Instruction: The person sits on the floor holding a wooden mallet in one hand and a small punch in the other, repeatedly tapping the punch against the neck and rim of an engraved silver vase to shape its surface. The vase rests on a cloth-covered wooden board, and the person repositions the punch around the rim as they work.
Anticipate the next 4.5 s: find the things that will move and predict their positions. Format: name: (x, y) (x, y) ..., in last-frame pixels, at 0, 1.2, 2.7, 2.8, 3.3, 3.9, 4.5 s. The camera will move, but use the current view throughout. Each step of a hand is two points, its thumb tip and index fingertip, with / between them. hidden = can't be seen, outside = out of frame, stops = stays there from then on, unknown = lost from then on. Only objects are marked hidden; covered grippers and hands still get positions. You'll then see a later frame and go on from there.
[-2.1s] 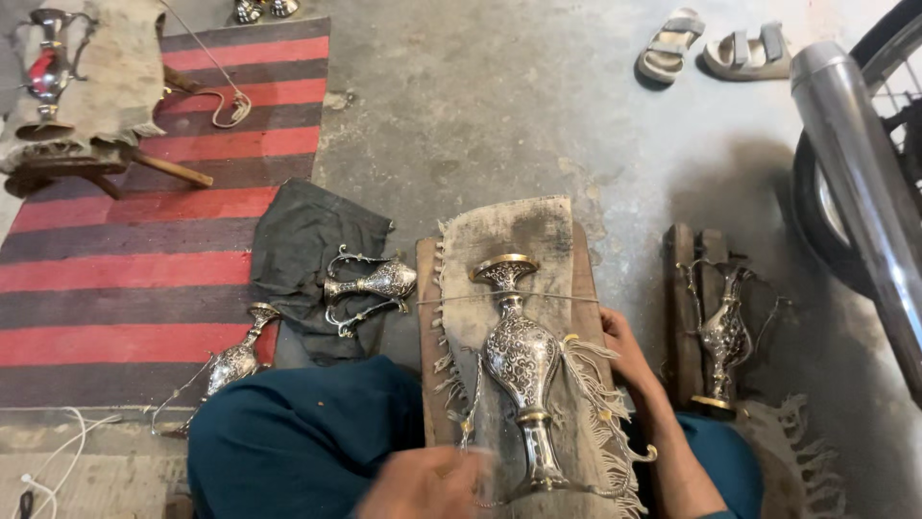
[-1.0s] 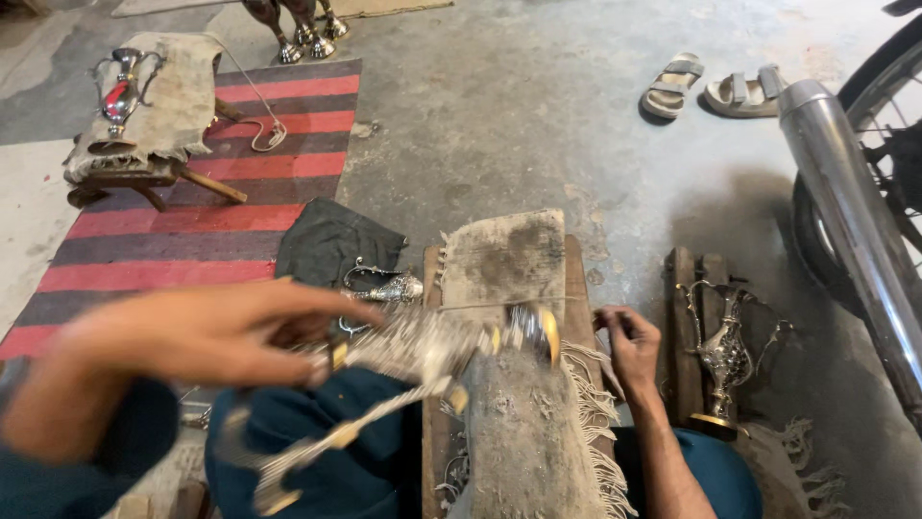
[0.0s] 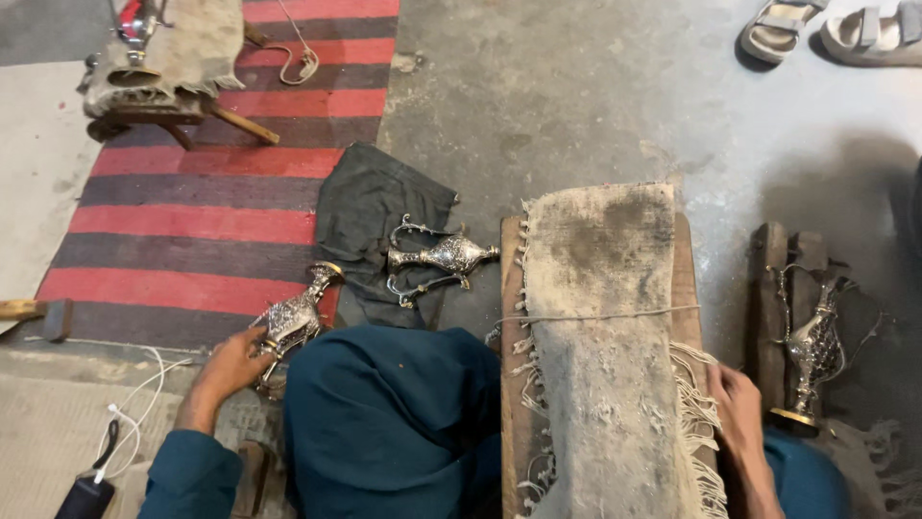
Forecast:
engraved silver two-handled vase: (292, 317) (451, 305) (449, 405) (456, 410) (483, 430) (471, 408) (488, 391)
thin holding cord: (599, 316) (599, 316) (599, 316) (599, 316) (631, 425) (541, 352) (536, 340)
left hand: (287, 345)/(274, 310) (433, 316)/(436, 297) (413, 456)/(420, 417) (415, 470)/(413, 426) (442, 511)/(418, 451) (455, 500)/(454, 450) outside/(482, 494)
right hand: (701, 346)/(703, 355) outside outside outside (607, 310)/(598, 291) (567, 354)/(567, 339) (534, 397)/(532, 372)

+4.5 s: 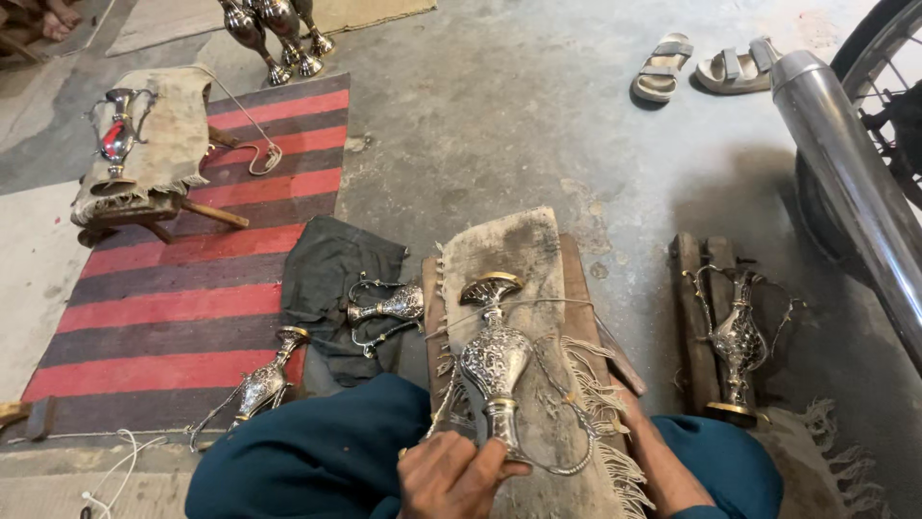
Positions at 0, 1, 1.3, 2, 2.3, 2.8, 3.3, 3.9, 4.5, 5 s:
engraved silver two-handled vase: (494, 359) (521, 350) (533, 367) (550, 386) (573, 376) stops
wooden mallet stick: hidden hidden hidden hidden hidden hidden (425, 518) (381, 421) (450, 325) (476, 265)
small metal punch with red tip: hidden hidden hidden hidden (789, 478) (589, 283) (565, 281) (566, 295) stops
thin holding cord: (526, 301) (545, 316) stops
left hand: (530, 468)/(502, 442) (466, 397)/(461, 392) (514, 280)/(517, 269) (557, 310)/(554, 296) (481, 321)/(482, 287) (394, 500)/(391, 483) outside/(352, 488) (410, 457)/(392, 427) (440, 369)/(434, 328) (456, 297)/(479, 239)
right hand: (541, 391)/(536, 372) (674, 427)/(682, 418) unknown

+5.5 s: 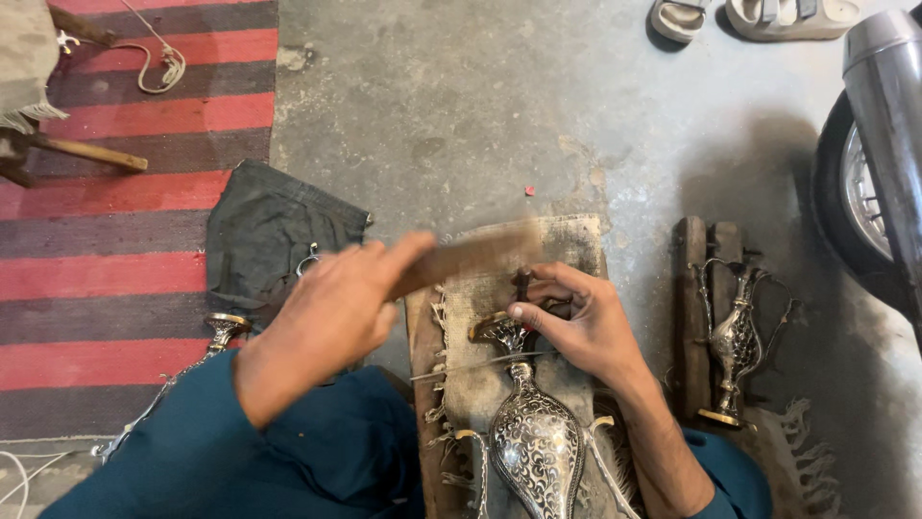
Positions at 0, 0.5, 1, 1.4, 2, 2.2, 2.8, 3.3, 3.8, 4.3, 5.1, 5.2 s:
wooden mallet stick: (411, 271) (404, 256) (398, 263) (393, 260) (398, 252) (401, 264) (367, 311) (367, 323) (382, 296) (393, 282) (386, 274) (401, 263)
small metal punch with red tip: (521, 294) (521, 291) (521, 291) (519, 291) (519, 292) (518, 293) (543, 285) (518, 295) stops
left hand: (382, 298)/(424, 233) (391, 291)/(424, 220) (383, 283)/(424, 218) (380, 277)/(422, 211) (388, 293)/(410, 208) (377, 292)/(422, 220) (381, 375)/(371, 298) (387, 381)/(375, 341) (369, 338)/(383, 261) (377, 300)/(423, 227) (372, 291)/(424, 222) (373, 292)/(424, 221)
right hand: (516, 312)/(521, 274) (516, 311)/(516, 274) (517, 307)/(520, 272) (518, 307)/(516, 272) (512, 308)/(522, 272) (510, 311)/(520, 277) (541, 308)/(544, 268) (515, 311)/(518, 277) (512, 308)/(513, 272) stops

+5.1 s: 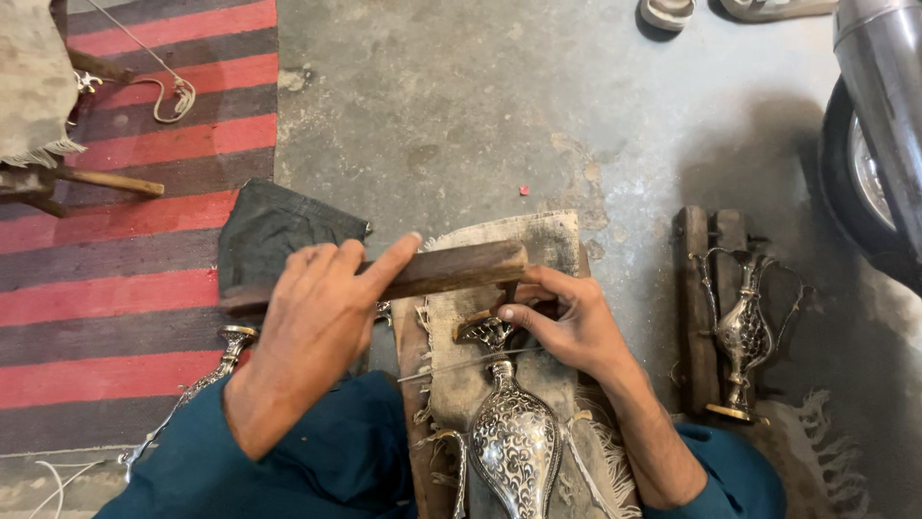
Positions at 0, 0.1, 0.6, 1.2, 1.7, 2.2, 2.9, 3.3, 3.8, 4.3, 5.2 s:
wooden mallet stick: (377, 281) (391, 270) (378, 277) (384, 271) (362, 299) (374, 446) (393, 375) (385, 336) (377, 289) (378, 289) (364, 280)
small metal punch with red tip: (509, 298) (509, 297) (508, 299) (509, 295) (525, 282) (523, 276) (510, 284) (511, 274) (512, 278) stops
left hand: (366, 298)/(410, 229) (367, 300)/(411, 228) (367, 296)/(408, 229) (381, 309)/(398, 218) (348, 327)/(375, 252) (434, 450)/(401, 394) (407, 416)/(383, 370) (381, 364)/(392, 289) (372, 312)/(402, 230) (361, 301)/(400, 234) (357, 296)/(397, 226)
right hand: (506, 315)/(506, 277) (506, 316)/(505, 278) (506, 314)/(505, 280) (507, 312)/(510, 277) (526, 294)/(524, 267) (521, 296)/(518, 254) (511, 297)/(505, 259) (508, 291)/(507, 251) (511, 291)/(514, 257) stops

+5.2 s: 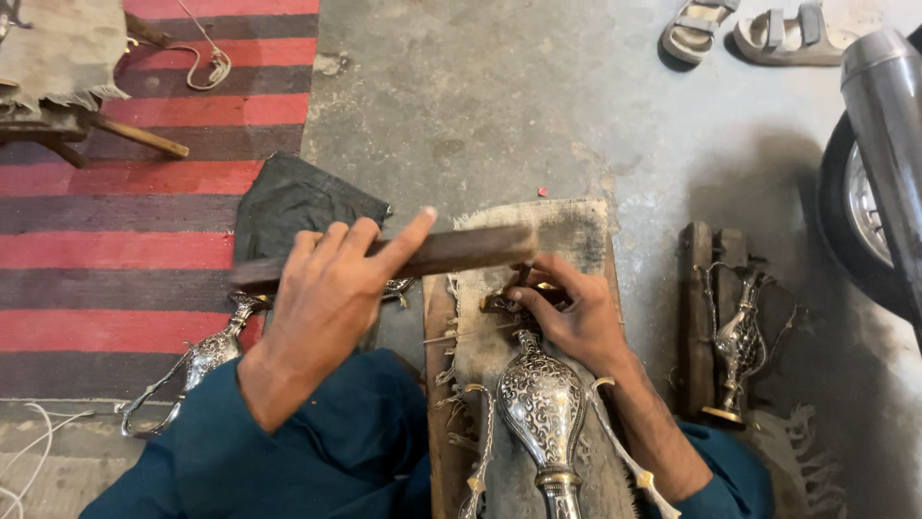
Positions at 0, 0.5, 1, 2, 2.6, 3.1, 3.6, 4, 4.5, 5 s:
wooden mallet stick: (385, 259) (399, 250) (392, 255) (428, 238) (406, 245) (425, 241) (407, 241) (405, 228) (438, 222) (385, 230)
small metal punch with red tip: (520, 283) (520, 285) (523, 285) (538, 282) (536, 282) (536, 282) (536, 285) (536, 284) (537, 282) (549, 273)
left hand: (375, 275)/(425, 210) (370, 268)/(426, 213) (383, 263)/(439, 205) (403, 277)/(443, 190) (399, 261)/(455, 198) (397, 251)/(457, 198) (396, 249)/(457, 197) (395, 227)/(460, 185) (412, 258)/(463, 171) (387, 236)/(448, 186)
right hand: (518, 295)/(521, 263) (516, 298)/(516, 264) (520, 294)/(522, 267) (529, 297)/(539, 263) (527, 297)/(536, 268) (527, 299)/(534, 266) (529, 299)/(532, 271) (527, 300)/(529, 273) (527, 298)/(530, 270) (536, 291)/(540, 267)

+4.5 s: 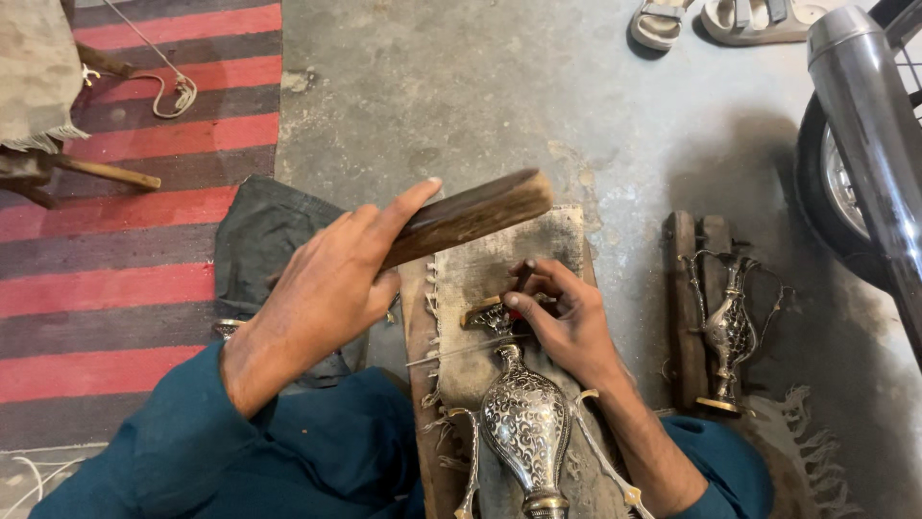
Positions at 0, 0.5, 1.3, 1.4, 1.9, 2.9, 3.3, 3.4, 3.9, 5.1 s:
wooden mallet stick: (411, 236) (358, 249) (388, 289) (378, 276) (404, 266) (404, 253) (400, 254) (408, 250) (418, 239) (370, 417)
small metal punch with red tip: (520, 284) (531, 274) (528, 292) (529, 291) (528, 294) (530, 294) (530, 291) (529, 292) (528, 290) (451, 280)
left hand: (388, 275)/(430, 184) (362, 255)/(418, 199) (369, 320)/(407, 244) (372, 299)/(414, 227) (390, 290)/(435, 221) (396, 274)/(435, 210) (383, 271)/(433, 211) (381, 262)/(433, 211) (392, 274)/(434, 196) (395, 441)/(367, 405)
right hand: (511, 301)/(513, 273) (521, 293)/(522, 268) (522, 309)/(526, 272) (523, 309)/(528, 271) (521, 311)/(526, 273) (521, 310)/(522, 277) (522, 309)/(519, 278) (522, 308)/(520, 278) (524, 308)/(524, 282) (468, 300)/(444, 275)

